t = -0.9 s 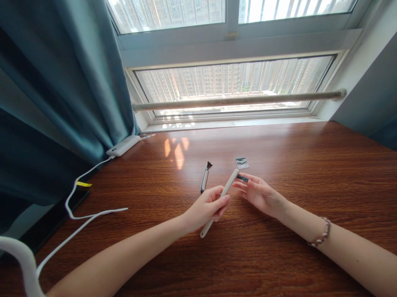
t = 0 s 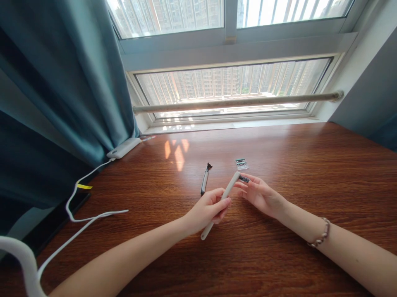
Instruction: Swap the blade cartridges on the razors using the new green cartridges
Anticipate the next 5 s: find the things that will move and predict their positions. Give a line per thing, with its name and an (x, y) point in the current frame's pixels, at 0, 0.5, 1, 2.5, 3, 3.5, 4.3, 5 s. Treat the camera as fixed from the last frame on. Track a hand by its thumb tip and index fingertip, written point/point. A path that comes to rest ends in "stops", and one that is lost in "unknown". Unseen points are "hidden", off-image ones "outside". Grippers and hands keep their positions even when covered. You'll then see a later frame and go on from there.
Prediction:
left hand: (232, 200)/(227, 205) (231, 198)/(228, 204) (232, 200)/(231, 205) (233, 200)/(235, 205) (234, 203)/(237, 208) (234, 203)/(237, 208) (232, 200)/(234, 205) (232, 199)/(234, 204)

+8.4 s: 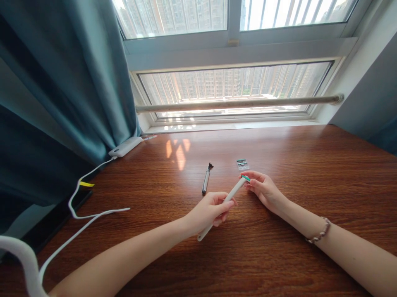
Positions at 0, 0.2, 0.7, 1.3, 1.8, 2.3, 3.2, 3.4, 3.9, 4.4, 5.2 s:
white toothbrush: (221, 208) (223, 209) (223, 207) (224, 211) (222, 207) (218, 205) (221, 206) (219, 204) (221, 205) (216, 200) (214, 198)
black and green razor cartridge: (246, 178) (243, 180) (247, 180) (246, 177) (244, 184) (243, 183) (247, 180) (246, 179) (246, 179) (238, 187) (233, 193)
left hand: (236, 202)/(238, 207) (236, 204)/(239, 208) (236, 203)/(239, 207) (237, 207)/(240, 212) (235, 203)/(237, 209) (231, 198)/(232, 205) (235, 201)/(237, 206) (233, 198)/(236, 203) (234, 199)/(237, 204) (226, 189)/(230, 191) (226, 190)/(226, 194)
right hand: (248, 181)/(243, 175) (247, 184)/(242, 177) (248, 182)/(243, 177) (249, 178)/(243, 174) (243, 191)/(246, 168) (243, 190)/(251, 167) (248, 184)/(254, 166) (248, 183)/(254, 167) (247, 184)/(253, 168) (242, 195)/(245, 173) (240, 199)/(234, 186)

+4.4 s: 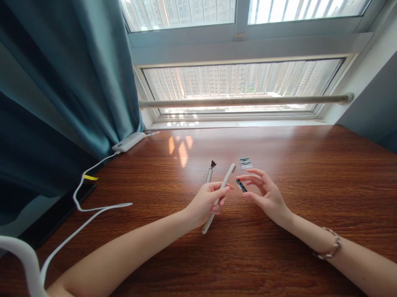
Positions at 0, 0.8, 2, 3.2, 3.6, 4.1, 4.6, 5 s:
black and green razor cartridge: (241, 186) (236, 192) (243, 183) stops
left hand: (230, 188)/(234, 190) (229, 188)/(229, 192) (236, 196)/(239, 207) (233, 192)/(237, 203) stops
right hand: (245, 194)/(249, 172) (244, 199)/(238, 185) (247, 187)/(241, 182) stops

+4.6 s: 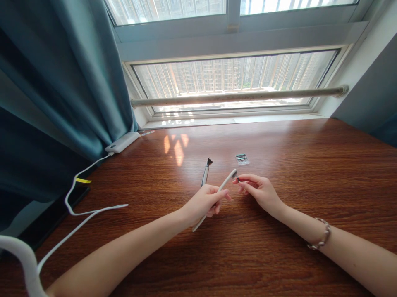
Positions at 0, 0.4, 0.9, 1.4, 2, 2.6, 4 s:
black and green razor cartridge: (238, 179) (238, 179) (238, 179) (238, 180) (232, 196) (231, 192) (232, 197)
left hand: (229, 190)/(232, 201) (229, 190)/(233, 201) (230, 192)/(232, 203) (230, 191)/(232, 202) (233, 193)/(232, 199) (235, 202)/(232, 188) (233, 196)/(231, 200)
right hand: (241, 184)/(237, 179) (241, 184)/(237, 179) (241, 184)/(236, 179) (241, 184)/(236, 180) (238, 199)/(228, 194) (231, 205)/(230, 187) (235, 211)/(229, 189)

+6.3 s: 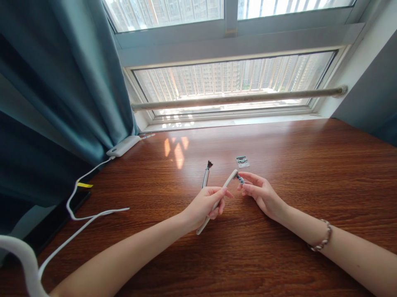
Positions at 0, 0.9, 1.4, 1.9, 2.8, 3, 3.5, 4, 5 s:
black and green razor cartridge: (241, 179) (233, 186) (233, 190) (234, 194) (240, 183) (238, 181) (242, 174) (237, 182) (240, 182)
left hand: (226, 188)/(234, 197) (224, 186)/(225, 190) (228, 189)/(224, 196) (232, 195)/(230, 201) (226, 186)/(231, 195) (223, 184)/(229, 192) (224, 186)/(229, 195) (226, 190)/(231, 198) (230, 195)/(232, 204)
right hand: (243, 186)/(238, 175) (241, 186)/(234, 182) (237, 195)/(230, 187) (238, 199)/(233, 196) (242, 189)/(238, 184) (241, 188)/(238, 181) (246, 179)/(242, 173) (241, 190)/(243, 167) (240, 189)/(247, 162)

